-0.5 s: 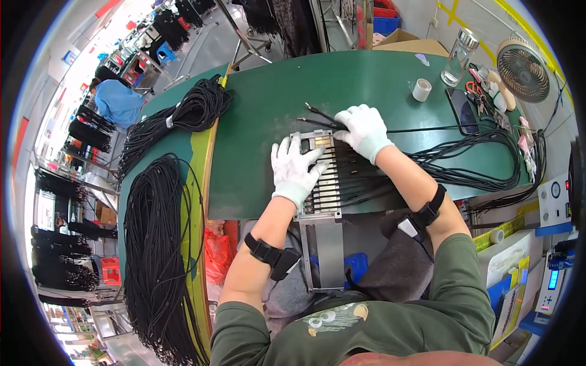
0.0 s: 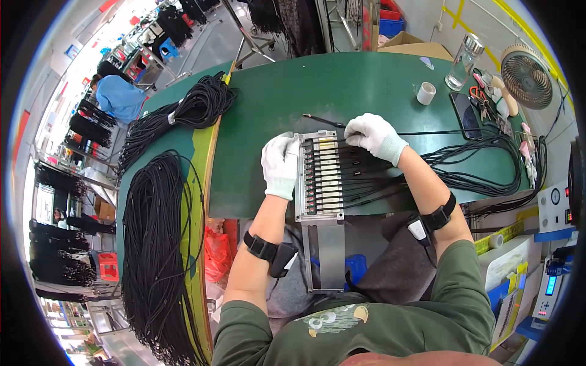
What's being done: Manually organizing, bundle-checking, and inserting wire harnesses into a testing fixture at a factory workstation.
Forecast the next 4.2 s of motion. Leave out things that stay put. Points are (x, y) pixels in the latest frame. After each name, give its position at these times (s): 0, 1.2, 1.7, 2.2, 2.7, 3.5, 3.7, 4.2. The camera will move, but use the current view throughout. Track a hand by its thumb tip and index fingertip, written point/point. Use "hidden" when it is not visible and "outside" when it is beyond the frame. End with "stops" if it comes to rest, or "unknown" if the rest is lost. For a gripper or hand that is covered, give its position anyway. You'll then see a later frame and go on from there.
black cable with metal connector: (337, 141) (323, 138) (322, 139) (333, 144) (333, 144) (333, 144) (333, 144) hidden
black cable with metal connector: (328, 122) (328, 122) (328, 122) (331, 125) (326, 136) (328, 135) (328, 134) (332, 140)
left hand: (292, 142)/(288, 139) (289, 144)/(286, 143) (291, 146)/(291, 144) (325, 157)/(321, 142) (302, 140)/(302, 139) (290, 141)/(287, 139) (291, 141)/(287, 137) (322, 154)/(322, 138)
right hand: (350, 142)/(352, 136) (331, 135)/(332, 133) (329, 135)/(329, 132) (347, 128)/(350, 125) (334, 143)/(333, 137) (341, 133)/(340, 131) (338, 131)/(336, 130) (345, 143)/(332, 134)

